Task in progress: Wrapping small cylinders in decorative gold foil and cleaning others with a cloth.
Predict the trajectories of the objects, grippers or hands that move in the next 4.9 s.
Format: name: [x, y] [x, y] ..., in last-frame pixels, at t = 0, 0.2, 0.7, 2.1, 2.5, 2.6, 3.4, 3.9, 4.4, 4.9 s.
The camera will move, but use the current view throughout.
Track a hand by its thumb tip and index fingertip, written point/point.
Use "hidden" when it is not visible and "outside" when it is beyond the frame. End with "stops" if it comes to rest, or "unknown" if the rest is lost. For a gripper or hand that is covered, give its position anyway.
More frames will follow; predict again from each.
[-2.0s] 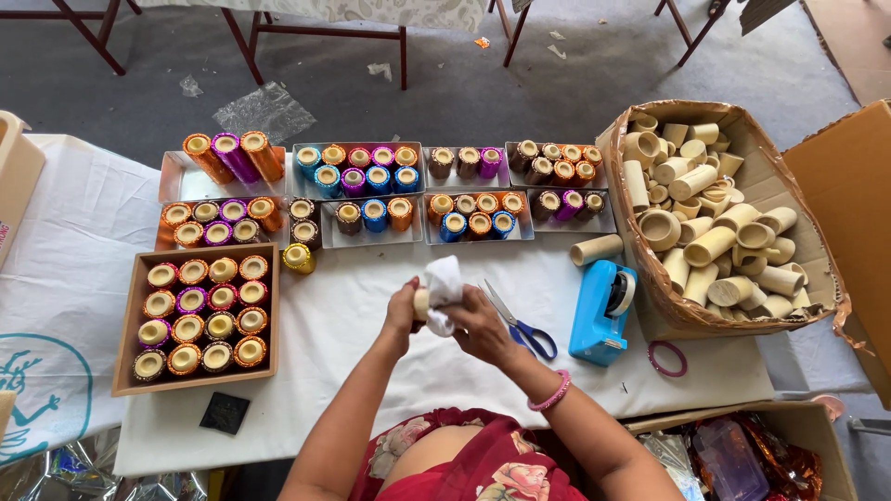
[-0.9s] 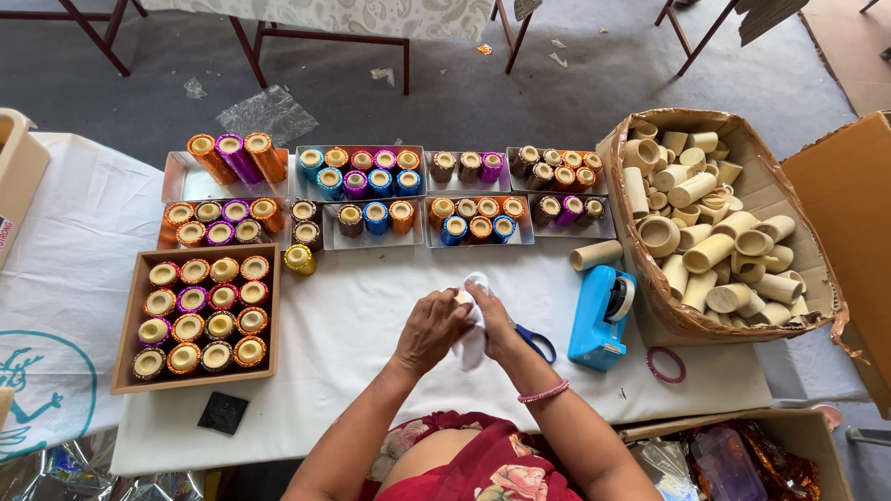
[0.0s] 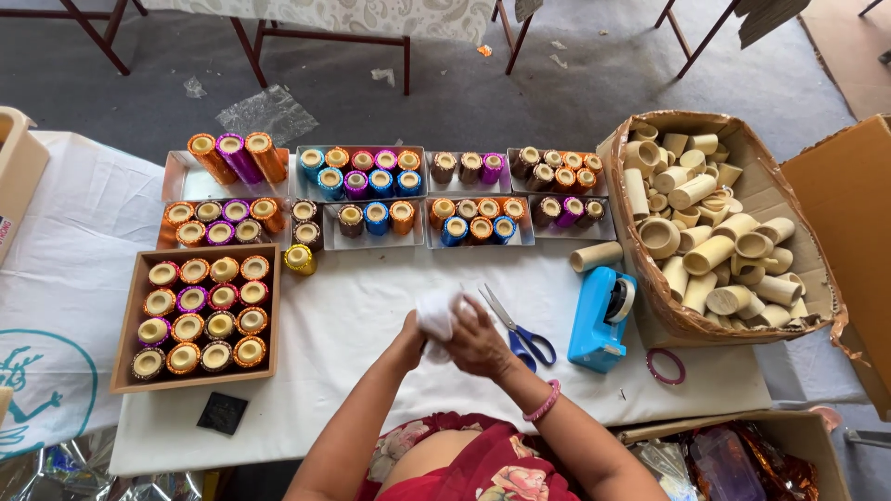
white cleaning cloth: [437, 315] [450, 300] [474, 358] [459, 302] [451, 309] [441, 309] [465, 330] [461, 302] [471, 344] [445, 318]
left hand: [430, 305]/[447, 307] [434, 295]/[440, 300] [468, 326]/[462, 317] [461, 333]/[436, 295] [445, 318]/[437, 311] [449, 326]/[434, 306] [458, 321]/[450, 298] [426, 287]/[448, 305] [467, 320]/[465, 297] [446, 334]/[441, 316]
right hand: [445, 341]/[422, 334] [446, 324]/[442, 304] [462, 312]/[455, 314] [449, 294]/[451, 297] [439, 320]/[441, 298] [435, 330]/[437, 297] [459, 292]/[462, 288] [461, 324]/[450, 308] [474, 291]/[458, 298] [440, 331]/[444, 312]

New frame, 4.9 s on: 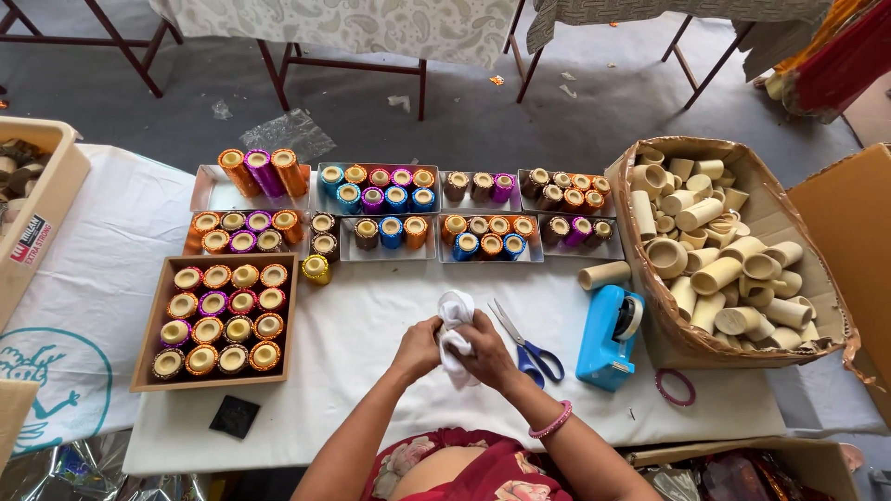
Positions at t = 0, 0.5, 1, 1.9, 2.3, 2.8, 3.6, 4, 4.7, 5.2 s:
white cleaning cloth: [455, 331] [481, 314] [484, 364] [484, 355] [473, 363] [475, 366] [473, 324] [476, 307] [485, 354] [469, 307]
short bare wooden cylinder: [445, 317] [444, 314] [467, 329] [461, 327] [461, 335] [458, 344] [462, 315] [449, 303] [471, 316] [446, 316]
left hand: [455, 347]/[451, 330] [457, 325]/[441, 302] [483, 335]/[462, 315] [468, 341]/[444, 314] [467, 444]/[465, 440] [466, 448]/[456, 440] [458, 313]/[467, 320] [459, 309]/[447, 292] [459, 334]/[470, 307] [431, 290]/[444, 315]
right hand: [450, 344]/[454, 326] [471, 329]/[480, 317] [471, 322]/[471, 303] [475, 320]/[474, 304] [460, 339]/[470, 321] [459, 361]/[461, 330] [475, 315]/[474, 297] [471, 320]/[478, 297] [474, 315]/[471, 303] [469, 338]/[471, 317]

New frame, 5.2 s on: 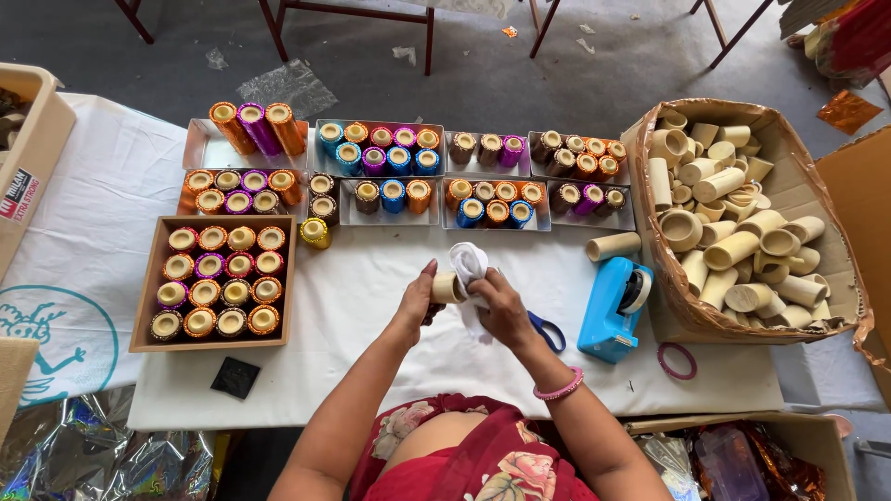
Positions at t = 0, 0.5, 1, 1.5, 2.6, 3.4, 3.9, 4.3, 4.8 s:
white cleaning cloth: [471, 278] [465, 279] [483, 321] [466, 291] [488, 321] [480, 342] [484, 326] [460, 274] [467, 265]
short bare wooden cylinder: [447, 287] [457, 290] [468, 295] [442, 292] [470, 297] [474, 301] [463, 301] [456, 295] [449, 283]
left hand: [432, 260]/[445, 286] [456, 273]/[451, 280] [476, 305]/[465, 283] [434, 271]/[445, 293] [474, 314]/[461, 289] [477, 309]/[468, 286] [463, 297]/[456, 293] [469, 306]/[454, 279] [454, 285]/[452, 283]
right hand: [469, 309]/[472, 289] [461, 286]/[462, 265] [472, 273]/[479, 277] [457, 318]/[446, 305] [468, 272]/[472, 271] [480, 273]/[474, 274] [467, 279]/[474, 279] [457, 281]/[458, 268] [473, 291]/[465, 263]

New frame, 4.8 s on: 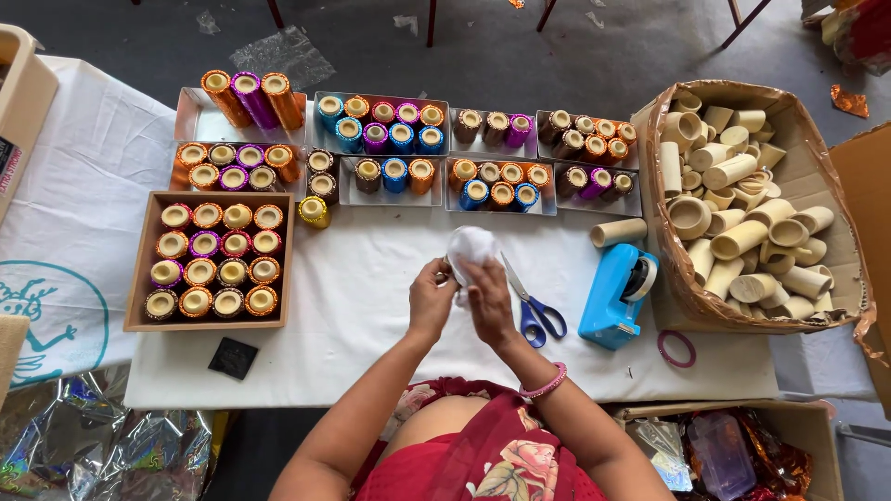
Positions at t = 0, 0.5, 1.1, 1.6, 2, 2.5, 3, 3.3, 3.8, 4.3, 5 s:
white cleaning cloth: [472, 253] [476, 332] [557, 284] [569, 274] stops
short bare wooden cylinder: [454, 271] [464, 272] [449, 274] [438, 275] [443, 277] [432, 277] [423, 280] [423, 279] [422, 281] [423, 277] [426, 273]
gold foil sheet with silver back: hidden hidden hidden [651, 455] [646, 452] [655, 454] [652, 449] [665, 446] [657, 448] [662, 446] [668, 444]
left hand: [459, 274]/[457, 272] [469, 279]/[444, 262] [446, 273]/[443, 273] [440, 290]/[451, 266] [438, 288]/[447, 263] [432, 292]/[438, 263] [426, 294]/[428, 259] [427, 292]/[427, 256] [425, 294]/[426, 260] [427, 289]/[428, 254] [429, 285]/[431, 250]
right hand: [479, 282]/[472, 253] [487, 246]/[466, 265] [577, 268]/[588, 254] [692, 467]/[703, 474] [626, 466]/[635, 481] [648, 471]/[653, 475] [655, 472]/[660, 476] [652, 457]/[666, 472] [646, 470]/[654, 480] [659, 466]/[667, 471] [636, 442]/[656, 459]

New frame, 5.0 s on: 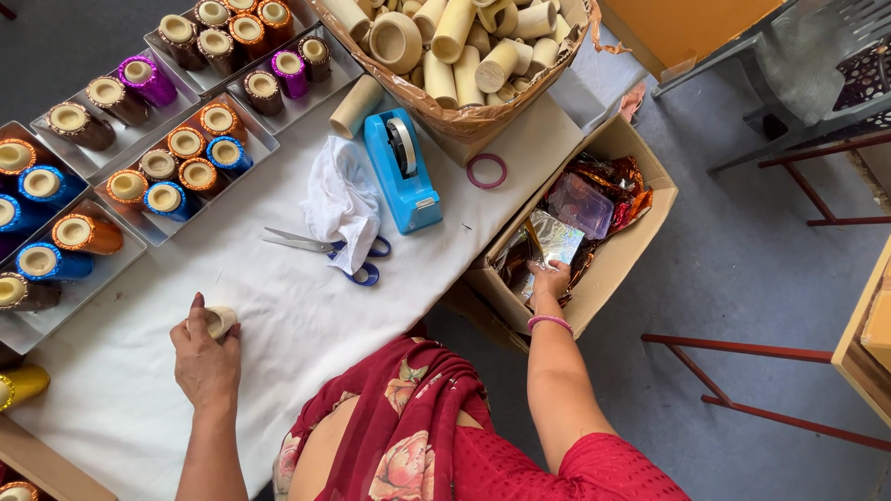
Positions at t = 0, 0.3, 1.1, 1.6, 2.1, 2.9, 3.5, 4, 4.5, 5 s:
short bare wooden cylinder: [219, 321] [221, 319] [190, 341] [180, 375] [229, 331] [256, 337] [248, 327] [258, 312] [259, 296] [263, 288]
gold foil sheet with silver back: [548, 248] [546, 243] [264, 315] [273, 287] [294, 263] [269, 297] [260, 292] [260, 295] [260, 295] [272, 273]
left hand: [235, 326]/[198, 298] [237, 324]/[200, 295] [220, 341]/[176, 338] [200, 372]/[185, 351] [242, 330]/[232, 314] [276, 345]/[251, 325] [264, 327]/[245, 318] [282, 326]/[235, 300] [285, 300]/[217, 305] [261, 294]/[240, 297]
right hand: [528, 263]/[550, 262] [563, 250]/[566, 253] [255, 317]/[247, 303] [258, 260]/[252, 258] [292, 269]/[286, 259] [280, 285]/[264, 272] [291, 317]/[261, 292] [271, 321]/[251, 296] [275, 289]/[264, 283] [279, 276]/[265, 276]

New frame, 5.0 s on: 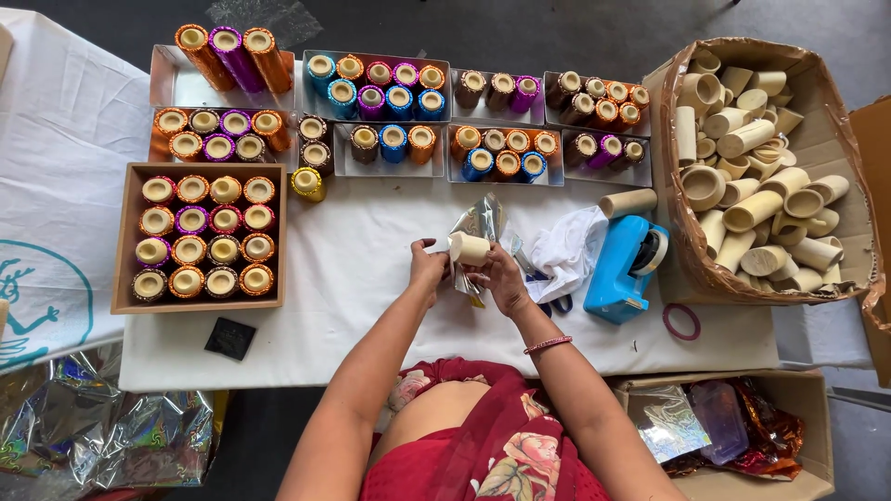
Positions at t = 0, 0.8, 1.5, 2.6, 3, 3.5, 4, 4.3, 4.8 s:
short bare wooden cylinder: [471, 249] [465, 268] [462, 266] [459, 270] [453, 271] [449, 266] [447, 279] [449, 276] [443, 282]
gold foil sheet with silver back: [472, 245] [467, 251] [459, 252] [455, 251] [454, 256] [449, 250] [444, 260] stops
left hand: [452, 252]/[432, 241] [439, 270]/[440, 249] [439, 269]/[431, 272] [435, 280]/[429, 278] [428, 274]/[419, 268] [436, 273]/[420, 243] [442, 297]/[438, 266] [438, 273]/[434, 266] [431, 276]/[420, 265]
right hand: [492, 250]/[475, 243] [469, 285]/[475, 255] [470, 284]/[470, 256] [462, 287]/[465, 257] [459, 286]/[461, 258] [456, 288]/[460, 255] [450, 296]/[455, 258] [456, 286]/[457, 268] [456, 295]/[451, 273]

